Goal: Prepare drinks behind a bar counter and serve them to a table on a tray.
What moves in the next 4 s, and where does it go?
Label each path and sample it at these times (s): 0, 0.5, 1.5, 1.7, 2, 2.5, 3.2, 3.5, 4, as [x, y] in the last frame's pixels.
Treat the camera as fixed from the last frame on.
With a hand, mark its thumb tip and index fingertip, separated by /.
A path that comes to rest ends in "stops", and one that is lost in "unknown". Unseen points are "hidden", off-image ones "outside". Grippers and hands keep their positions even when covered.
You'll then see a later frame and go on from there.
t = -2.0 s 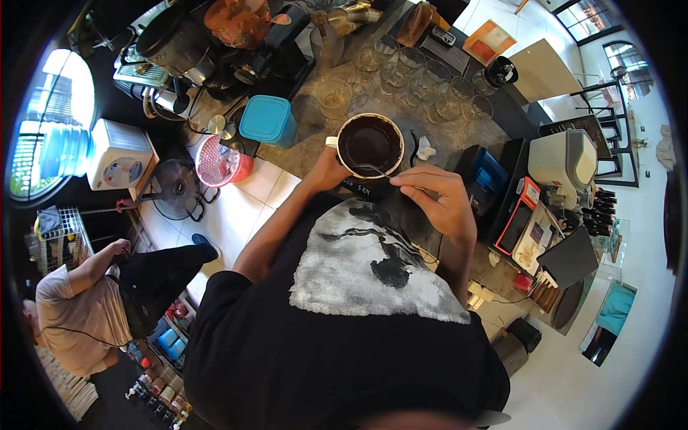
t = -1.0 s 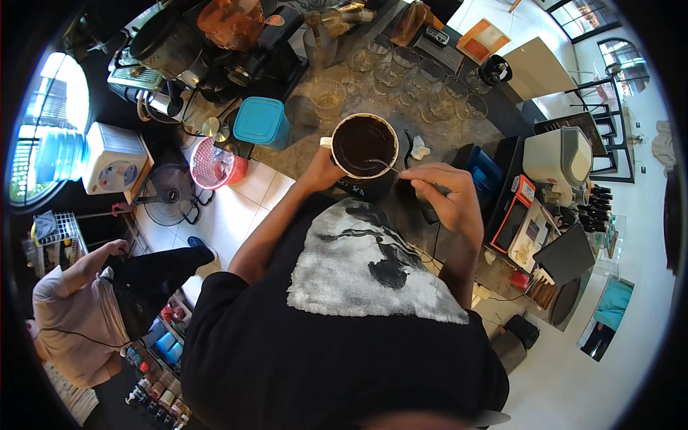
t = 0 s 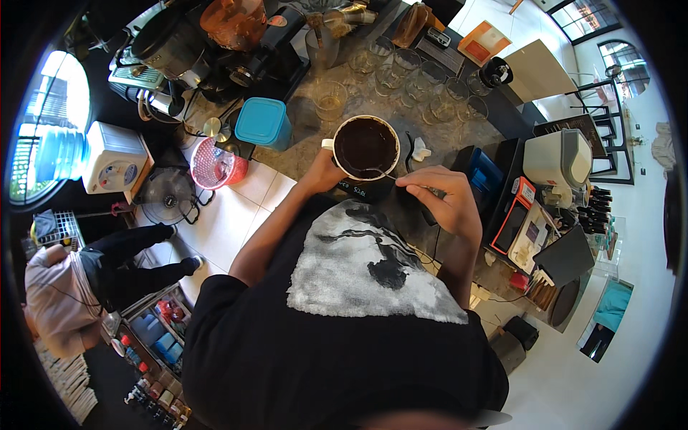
metal spoon: [386, 175] [388, 169] [382, 154] [383, 156] [390, 152] [385, 154] [388, 149] [385, 144] [384, 144]
right hand: [411, 190]/[402, 181] [410, 178]/[403, 170] [390, 155]/[397, 152] [396, 156]/[402, 151] [399, 148]/[403, 146] [388, 158]/[393, 154] [395, 149]/[399, 148] [390, 146]/[395, 143] [392, 143]/[396, 140]

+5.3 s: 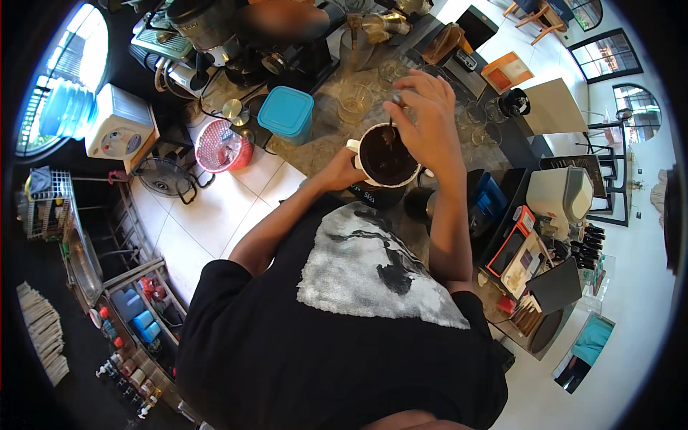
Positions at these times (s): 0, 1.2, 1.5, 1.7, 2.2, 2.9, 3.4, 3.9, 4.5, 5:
white coffee dripper: [389, 155] [389, 155] [389, 155] [389, 155] [389, 155] [389, 155] [389, 155] [389, 155] [396, 157] [402, 166]
metal spoon: [391, 127] [410, 156] [399, 159] [404, 154] [406, 155] [409, 150] [408, 154] [411, 154] [393, 185] [393, 185]
left hand: [378, 174]/[382, 155] [376, 169]/[381, 152] [378, 169]/[383, 153] [377, 169]/[382, 150] [375, 167]/[381, 149] [377, 166]/[383, 147] [379, 171]/[381, 139] [381, 165]/[386, 143] [378, 170]/[382, 155] [375, 196]/[381, 155]
right hand: [393, 103]/[405, 103] [409, 157]/[414, 154] [393, 162]/[400, 158] [396, 154]/[403, 153] [399, 156]/[405, 155] [404, 152]/[410, 151] [402, 155]/[407, 153] [403, 155]/[411, 154] [377, 189]/[414, 125] [381, 195]/[415, 132]

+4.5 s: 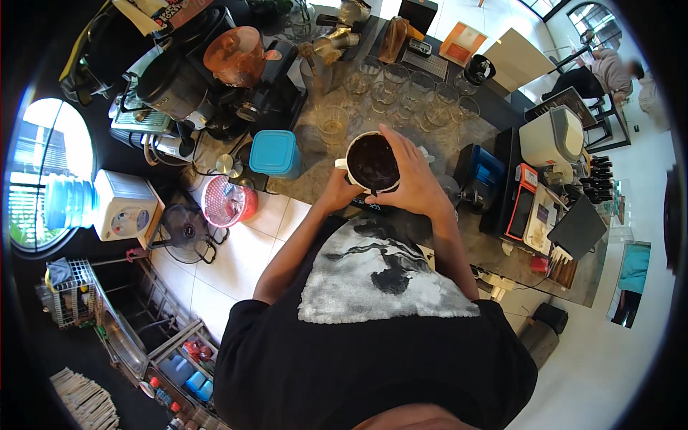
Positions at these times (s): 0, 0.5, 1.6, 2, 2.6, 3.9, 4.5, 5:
clear drinking glass: [332, 121] [332, 121] [332, 121] [332, 121] [339, 124] [403, 80] [465, 119] [436, 121]
clear drinking glass: [435, 114] [435, 114] [435, 114] [435, 114] [435, 114] hidden hidden [464, 132]
left hand: [371, 180]/[370, 164] [375, 205]/[369, 165] [368, 212]/[376, 173] [355, 208]/[354, 153] [349, 155]/[321, 133] [397, 107]/[383, 67] [353, 149]/[351, 139] [344, 169]/[338, 155]
right hand: [371, 198]/[383, 127] [377, 202]/[387, 134] [380, 189]/[416, 151] [384, 186]/[401, 175] [443, 152]/[437, 141] [390, 109]/[404, 66] [458, 139]/[471, 112] [454, 149]/[463, 114]

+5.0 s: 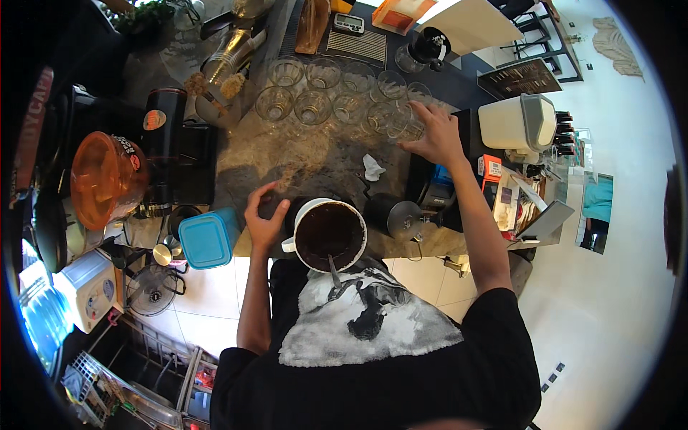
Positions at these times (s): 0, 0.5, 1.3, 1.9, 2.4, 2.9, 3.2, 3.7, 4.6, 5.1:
white coffee dripper: [329, 235] [329, 235] [329, 235] [329, 235] [329, 235] [329, 235] [329, 235] [342, 230] [340, 218] [339, 218]
metal spoon: [333, 271] [333, 271] [333, 271] [333, 271] [333, 271] [333, 271] [333, 271] [351, 260] [360, 232] [354, 229]
clear drinking glass: [414, 124] [410, 123] [403, 116] [252, 157] [254, 158] [255, 171] stops
left hand: [285, 200]/[272, 184] [286, 206]/[274, 188] [282, 204]/[272, 192] [280, 209]/[277, 202] [284, 207]/[280, 198] [298, 231]/[278, 194] [310, 260]/[284, 194] [329, 258]/[336, 176] [328, 243]/[345, 162] [329, 244]/[341, 160]
right hand: [404, 144]/[411, 102] [404, 144]/[410, 103] [396, 144]/[411, 93] [273, 171]/[236, 139] [279, 168]/[240, 138] [311, 168]/[295, 106] [369, 230]/[379, 213] [348, 253]/[360, 249] [366, 222]/[369, 218] [359, 224]/[365, 219]

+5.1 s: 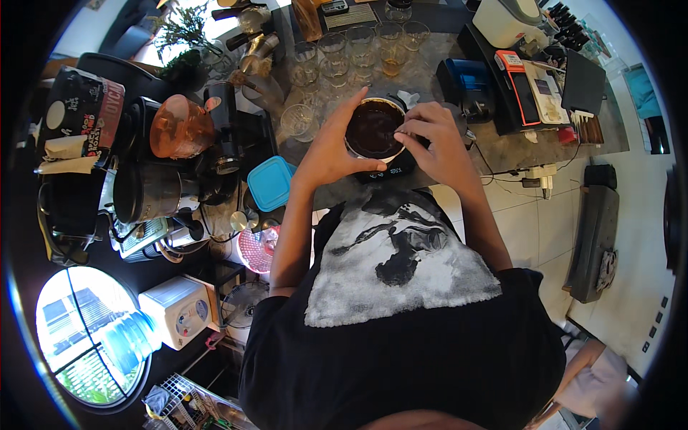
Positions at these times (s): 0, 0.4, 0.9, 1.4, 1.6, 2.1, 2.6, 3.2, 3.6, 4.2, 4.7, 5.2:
white coffee dripper: [376, 129] [376, 134] [374, 136] [374, 138] [369, 135] [315, 115] [279, 117] [285, 115] stops
metal spoon: [394, 135] [396, 133] [392, 130] [390, 129] [387, 114] [337, 85] [288, 91] stops
glass coffee server: hidden hidden hidden hidden hidden [368, 155] [368, 155] [373, 159] [378, 154] [415, 58] [394, 42] [387, 42]
left hand: [384, 168]/[363, 88] [382, 172]/[366, 93] [382, 172]/[362, 92] [379, 174]/[374, 93] [373, 170]/[365, 93] [331, 144]/[295, 75] [296, 131]/[257, 92] [303, 132]/[266, 94] [308, 132]/[269, 93] stops
right hand: [402, 137]/[406, 130] [405, 137]/[407, 132] [402, 131]/[404, 126] [397, 132]/[403, 128] [393, 136]/[394, 120] [401, 116]/[397, 96] [374, 133]/[373, 128] [365, 129]/[377, 138] [377, 115]/[387, 135] [444, 33]/[446, 41] [410, 26]/[420, 35] [388, 31]/[404, 33]

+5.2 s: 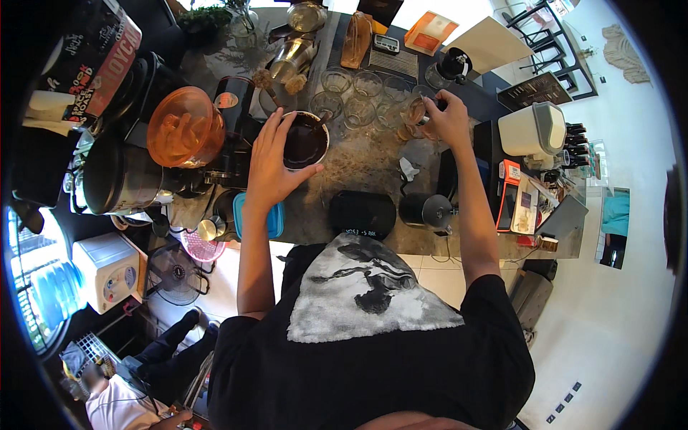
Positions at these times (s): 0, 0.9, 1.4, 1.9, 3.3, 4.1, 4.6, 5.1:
glass coffee server: [423, 114] [421, 110] [438, 123] [438, 126] [396, 107] [374, 96] [386, 91] [412, 126]
right hand: [424, 98]/[435, 104] [420, 96]/[432, 99] [447, 106]/[452, 116] [439, 119]/[449, 120] [403, 96]/[413, 97] [370, 119]/[373, 112] [376, 119]/[382, 117] [434, 140]/[432, 148]

